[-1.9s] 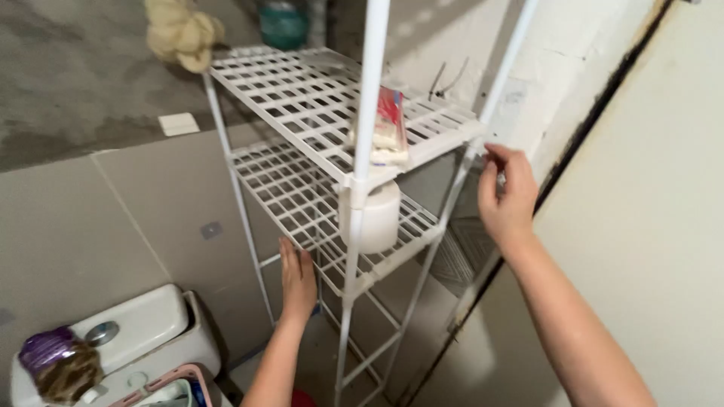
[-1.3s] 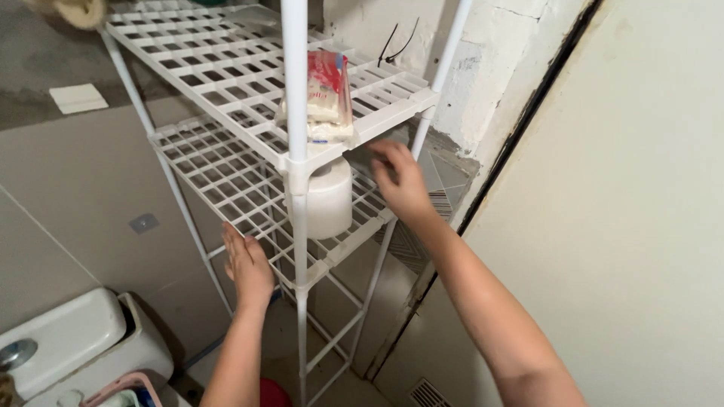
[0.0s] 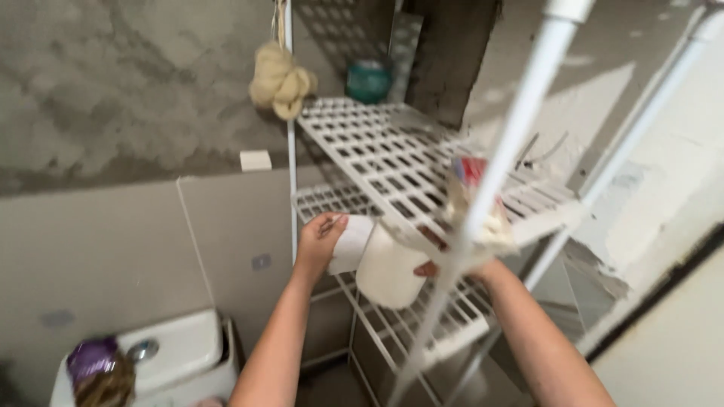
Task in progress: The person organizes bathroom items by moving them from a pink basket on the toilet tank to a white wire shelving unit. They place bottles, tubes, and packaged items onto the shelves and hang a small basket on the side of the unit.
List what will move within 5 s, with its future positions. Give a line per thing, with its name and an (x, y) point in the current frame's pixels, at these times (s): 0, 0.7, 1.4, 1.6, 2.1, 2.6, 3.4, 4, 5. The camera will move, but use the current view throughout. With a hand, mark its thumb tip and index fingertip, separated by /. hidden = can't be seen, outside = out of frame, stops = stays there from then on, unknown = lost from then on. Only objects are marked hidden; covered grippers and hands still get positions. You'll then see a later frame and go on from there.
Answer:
white toilet paper roll: (391, 267) (385, 211) (364, 182) (364, 178) (365, 169) stops
red and clear cotton swab pack: (475, 203) (475, 203) (475, 203) (475, 203) (475, 203) (472, 187) (550, 179) (562, 177) (562, 177)
flat clear packet with black and yellow header: (421, 124) (421, 124) (421, 124) (421, 124) (421, 124) (421, 124) (421, 124) hidden (534, 161)
left hand: (343, 222)/(346, 220) (389, 227)/(359, 178) (372, 193)/(357, 168) (366, 185)/(347, 161) (345, 188)/(341, 174) (491, 176)/(451, 178) (552, 194)/(518, 163) (506, 100)/(474, 95) (497, 174)/(500, 172)
right hand: (424, 260)/(419, 240) (436, 223)/(447, 206) (462, 245)/(472, 226) (469, 257)/(477, 236) (533, 262)/(532, 250) (489, 234)/(485, 194) (657, 205)/(646, 189) (636, 206)/(658, 177) (665, 203)/(660, 181)

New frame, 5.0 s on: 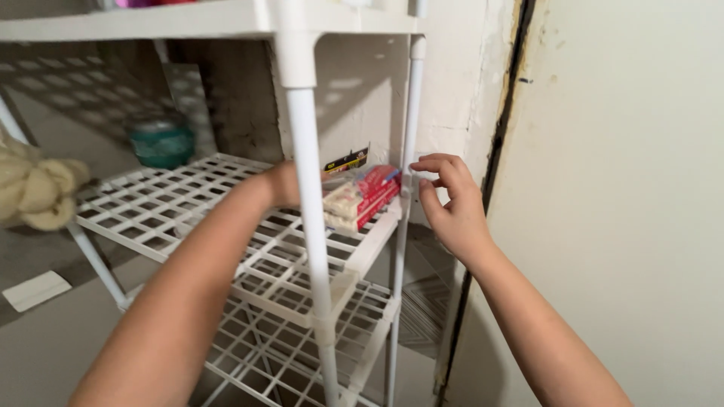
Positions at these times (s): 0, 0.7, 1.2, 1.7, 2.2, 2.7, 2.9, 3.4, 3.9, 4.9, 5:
flat clear packet with black and yellow header: (343, 172) hidden hidden hidden hidden hidden (299, 179) stops
left hand: (323, 191)/(326, 187) (171, 223)/(147, 223) outside outside outside outside outside outside outside outside/(8, 370) outside
right hand: (427, 183)/(418, 167) (407, 272)/(397, 260) outside outside outside outside outside outside outside outside outside

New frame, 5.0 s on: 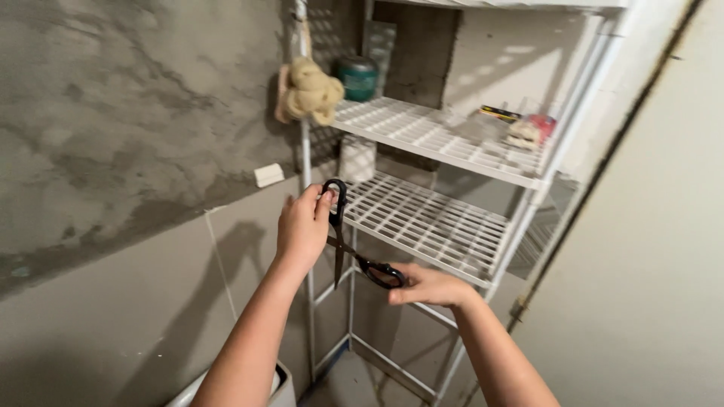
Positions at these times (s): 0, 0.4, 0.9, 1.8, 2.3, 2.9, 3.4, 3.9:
black scissors: (345, 243) (313, 210) (286, 110) (302, 47) hidden hidden hidden hidden
left hand: (328, 194)/(329, 197) (310, 168)/(310, 169) (253, 106)/(231, 84) (227, 167)/(226, 154) (267, 279)/(267, 267) outside outside outside
right hand: (392, 301)/(374, 261) (322, 212)/(319, 199) (282, 104)/(287, 106) (283, 72)/(295, 67) (303, 234)/(303, 206) outside outside outside

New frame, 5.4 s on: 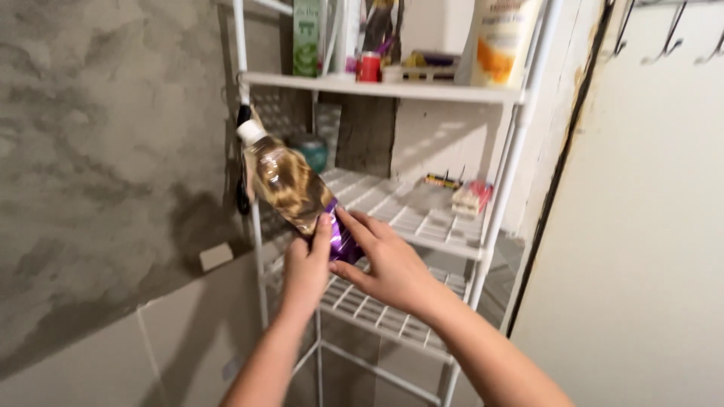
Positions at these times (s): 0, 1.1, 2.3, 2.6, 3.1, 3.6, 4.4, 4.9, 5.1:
purple and brown Botox pouch: (300, 194) (305, 1) outside outside (420, 21) (425, 26) stops
tall clear pump bottle: (345, 36) (345, 36) (345, 36) (345, 36) (345, 36) (345, 36) (345, 36) (346, 10) (349, 11)
left hand: (326, 219)/(334, 232) (186, 170)/(152, 121) (186, 162)/(155, 115) (180, 174)/(151, 122) (177, 180)/(155, 130) (185, 190)/(156, 130) stops
right hand: (333, 271)/(341, 207) outside outside outside (439, 32)/(442, 29) (439, 48)/outside (325, 51)/(340, 11) (324, 62)/(334, 37) (332, 64)/(338, 38)

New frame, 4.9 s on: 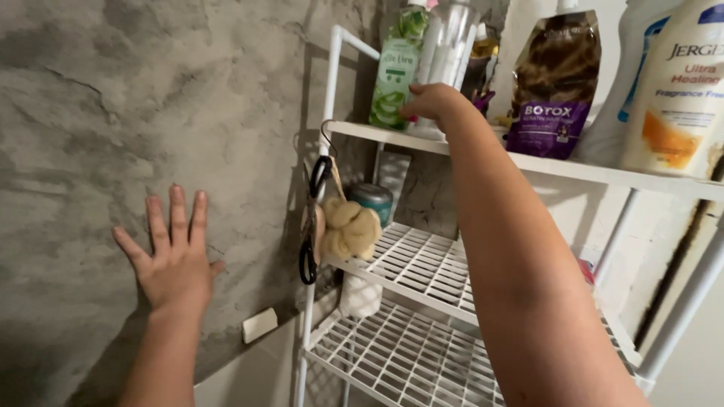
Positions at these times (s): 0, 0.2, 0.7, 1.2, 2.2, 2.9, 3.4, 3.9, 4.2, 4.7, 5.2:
tall clear pump bottle: (445, 62) (451, 64) (448, 64) (499, 88) hidden hidden hidden hidden hidden hidden (481, 122)
small clear bottle with white brush top: hidden hidden hidden hidden hidden outside outside outside outside (439, 250) (369, 199)
left hand: (224, 264)/(202, 195) (223, 263)/(200, 195) (224, 264)/(200, 195) (222, 272)/(200, 203) (226, 348)/(210, 322) outside outside outside outside (393, 373)/(370, 348) (394, 377)/(373, 357)
right hand: (399, 115)/(409, 86) (409, 118)/(416, 88) (416, 114)/(442, 108) (466, 132)/(510, 113) (382, 332)/(372, 299) outside outside outside outside (436, 274)/(451, 233) (360, 210)/(376, 187)

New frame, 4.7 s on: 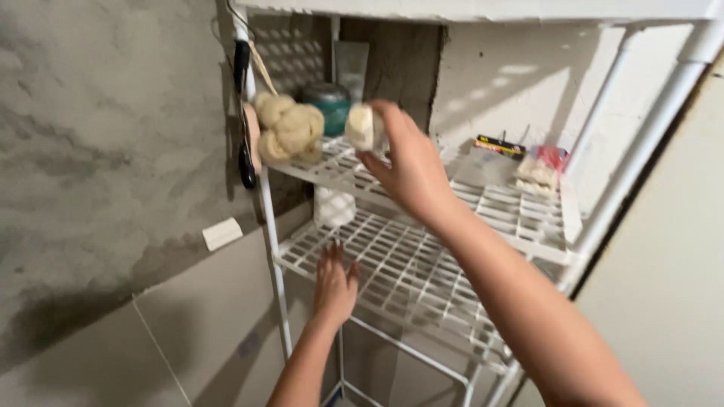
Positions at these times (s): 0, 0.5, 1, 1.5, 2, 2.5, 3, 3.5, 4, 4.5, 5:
small clear bottle with white brush top: (364, 128) (325, 95) (302, 92) (301, 89) hidden hidden hidden hidden hidden hidden hidden
left hand: (355, 264)/(335, 244) (361, 269)/(343, 253) (356, 270)/(340, 254) (360, 269)/(342, 252) (251, 368)/(254, 351) outside outside outside outside outside outside
right hand: (362, 155)/(375, 107) (315, 107)/(333, 81) (296, 102)/(309, 84) (303, 89)/(331, 81) (258, 308)/(265, 279) outside outside outside outside outside outside

